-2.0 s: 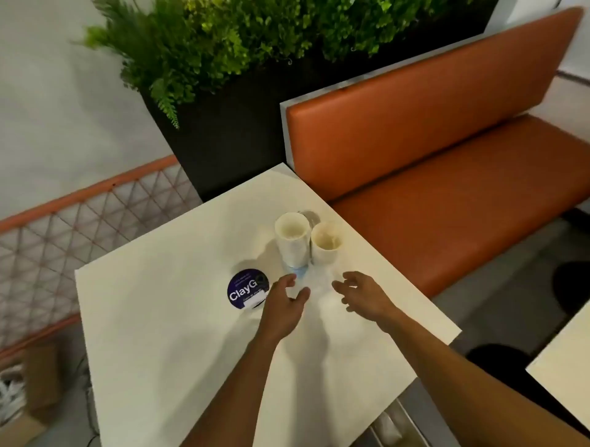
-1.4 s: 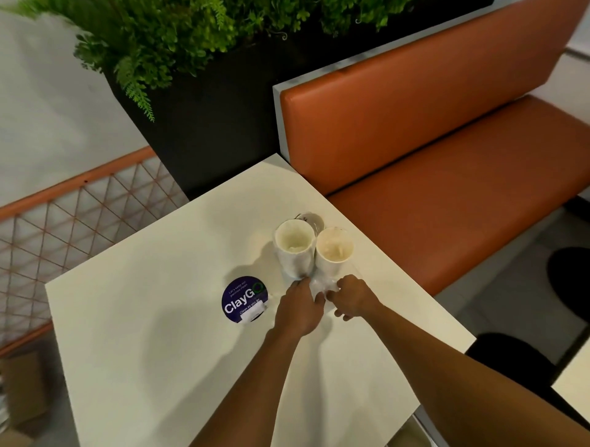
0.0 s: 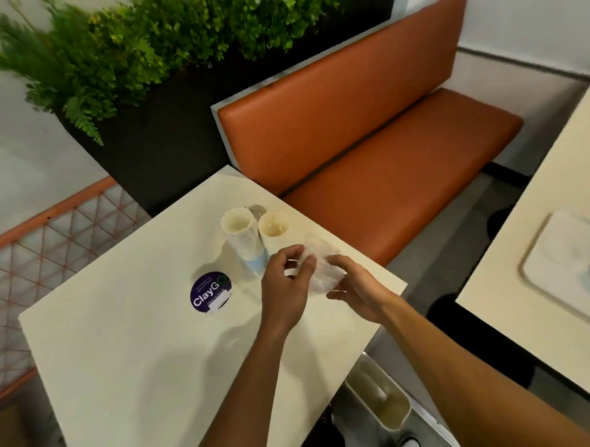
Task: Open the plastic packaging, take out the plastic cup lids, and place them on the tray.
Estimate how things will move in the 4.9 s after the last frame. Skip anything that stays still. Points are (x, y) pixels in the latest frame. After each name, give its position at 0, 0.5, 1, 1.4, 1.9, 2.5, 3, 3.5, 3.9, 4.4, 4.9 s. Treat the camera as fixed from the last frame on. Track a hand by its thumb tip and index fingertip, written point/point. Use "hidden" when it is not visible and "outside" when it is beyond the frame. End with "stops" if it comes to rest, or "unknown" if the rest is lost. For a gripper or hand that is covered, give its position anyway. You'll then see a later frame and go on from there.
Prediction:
stack of translucent plastic cup lids: (320, 271) (530, 326) outside outside outside outside outside outside outside outside outside
short clear plastic lid bag: (320, 263) (536, 303) outside outside outside outside outside outside outside outside outside
left hand: (311, 253)/(302, 243) (580, 349)/(529, 280) outside outside outside outside outside outside outside outside outside
right hand: (325, 256)/(318, 260) (561, 301)/(506, 285) outside outside outside outside outside outside outside outside outside

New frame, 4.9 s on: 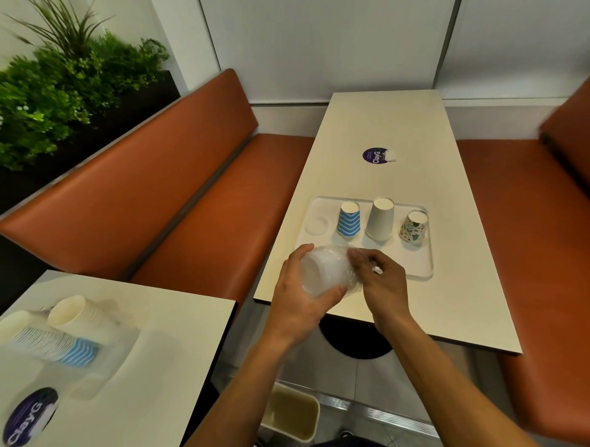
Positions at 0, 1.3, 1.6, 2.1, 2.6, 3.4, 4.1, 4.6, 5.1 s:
stack of translucent plastic cup lids: (325, 271) (307, 268) (296, 268) (297, 266) (293, 259) (298, 258) (298, 267) stops
short clear plastic lid bag: (341, 268) (336, 267) (323, 268) (301, 274) (272, 281) (243, 275) (266, 273) (243, 260) (211, 280)
left hand: (345, 287)/(313, 245) (321, 273)/(296, 246) (310, 268)/(286, 246) (309, 289)/(281, 238) (293, 290)/(269, 237) (241, 269)/(244, 270) (264, 265)/(268, 262) (241, 257)/(233, 259) (181, 287)/(190, 287)
right hand: (354, 250)/(349, 253) (346, 249)/(346, 242) (342, 263)/(322, 261) (274, 276)/(282, 258) (291, 258)/(288, 255) (293, 254)/(297, 262) (296, 262)/(305, 267) (293, 248)/(309, 254) (238, 269)/(241, 273)

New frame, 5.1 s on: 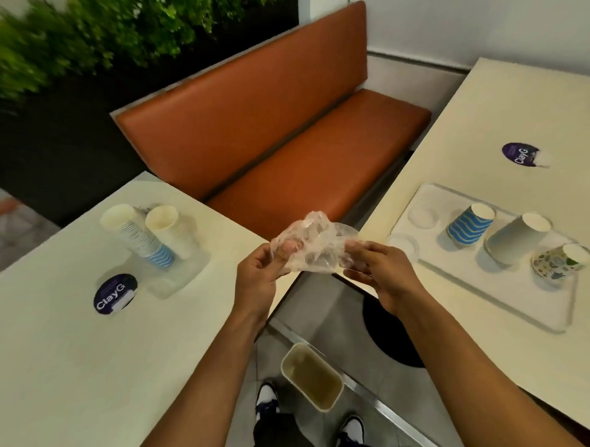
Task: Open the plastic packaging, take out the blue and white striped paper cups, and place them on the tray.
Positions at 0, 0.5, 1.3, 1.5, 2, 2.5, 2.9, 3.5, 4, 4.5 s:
short clear plastic lid bag: (315, 244) (229, 252) (143, 252) (146, 249) (144, 248) (152, 279) (134, 282) (104, 286) (97, 296) (115, 307)
left hand: (288, 242)/(291, 243) (199, 250)/(175, 244) (170, 267)/(174, 267) (166, 277)/(170, 277) (146, 278)/(152, 275) (162, 249)/(166, 240) (121, 250)/(120, 243) (94, 248)/(103, 266) (79, 266)/(107, 275) (94, 302)/(102, 301)
right hand: (347, 243)/(344, 247) (276, 244)/(272, 248) (184, 232)/(199, 257) (190, 232)/(194, 245) (210, 236)/(216, 222) (187, 266)/(205, 244) (201, 288)/(202, 283) (178, 280)/(190, 268) (171, 270)/(176, 280) (182, 277)/(189, 282)

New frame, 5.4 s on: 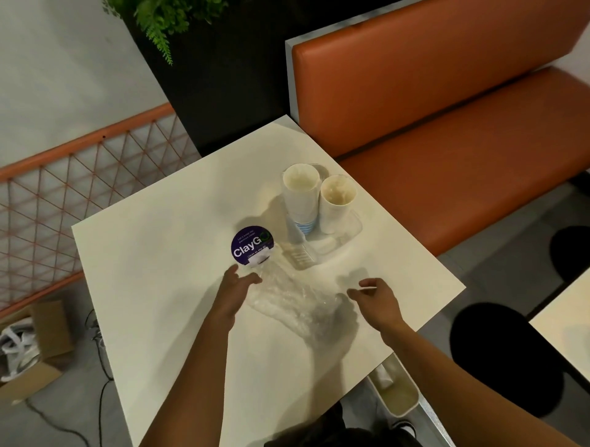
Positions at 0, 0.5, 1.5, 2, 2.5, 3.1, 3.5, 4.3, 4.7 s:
stack of blue and white striped paper cups: (301, 196) (301, 196) (287, 177) (308, 173) (442, 199) outside outside outside outside
long clear plastic cup sleeve: (301, 199) (301, 199) (287, 180) (307, 175) (442, 199) outside outside outside outside
left hand: (262, 277)/(239, 265) (306, 228)/(276, 198) (302, 195)/(276, 172) (318, 193)/(290, 158) (422, 268)/(395, 232) outside outside outside outside
right hand: (349, 288)/(360, 284) (303, 205)/(325, 179) (287, 174)/(303, 142) (284, 165)/(307, 124) (478, 154)/(490, 130) outside outside outside outside

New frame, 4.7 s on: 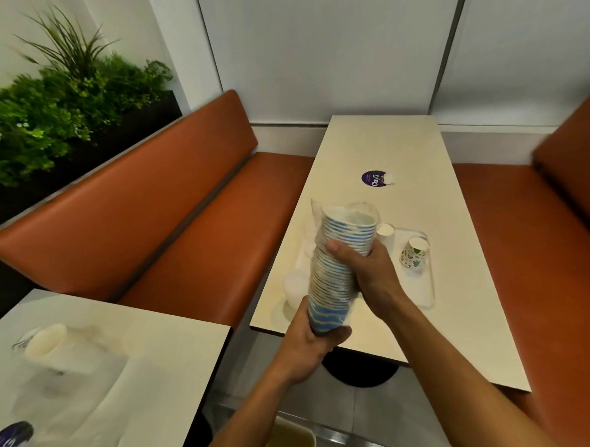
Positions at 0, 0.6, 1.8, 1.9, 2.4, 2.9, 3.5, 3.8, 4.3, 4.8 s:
stack of blue and white striped paper cups: (340, 268) (340, 259) (355, 263) (347, 271) (347, 283) (332, 251) (330, 252) (326, 253) (316, 248) (314, 244)
long clear plastic cup sleeve: (341, 263) (336, 268) (356, 285) (353, 305) (355, 319) (355, 276) (359, 288) (355, 292) (358, 293) (364, 294)
left hand: (350, 324)/(331, 292) (344, 319)/(328, 287) (348, 263)/(318, 221) (357, 250)/(325, 217) (357, 250)/(349, 246) (331, 235)/(322, 217) (335, 240)/(319, 220) (327, 236)/(313, 220) (335, 249)/(311, 224) (343, 275)/(314, 233)
right hand: (327, 246)/(328, 234) (338, 259)/(337, 237) (341, 274)/(344, 245) (336, 282)/(340, 256) (346, 334)/(340, 273) (376, 313)/(367, 293) (373, 315)/(370, 295) (362, 285)/(347, 287) (366, 295)/(353, 279) (363, 303)/(355, 283)

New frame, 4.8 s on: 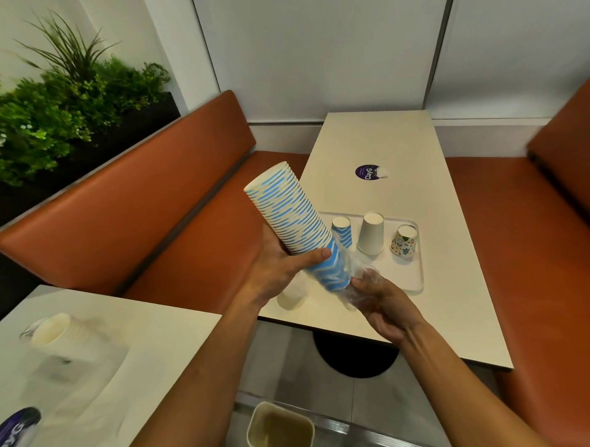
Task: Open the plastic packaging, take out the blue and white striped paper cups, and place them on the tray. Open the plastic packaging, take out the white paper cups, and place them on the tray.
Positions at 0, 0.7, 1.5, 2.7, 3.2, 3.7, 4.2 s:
stack of blue and white striped paper cups: (300, 228) (306, 245) (328, 256) (335, 268) stops
long clear plastic cup sleeve: (348, 275) (366, 318) (360, 343) (236, 328) (184, 310) (123, 325) (67, 372)
left hand: (325, 255)/(299, 217) (337, 274)/(309, 246) (349, 280)/(320, 257) (190, 330)/(183, 308) (122, 338)/(123, 326) (75, 352)/(89, 348) outside
right hand: (347, 283)/(340, 266) (389, 293)/(384, 296) (373, 314)/(370, 314) (263, 287)/(271, 303) (197, 276)/(197, 296) (139, 286)/(148, 305) (103, 337)/(108, 342)

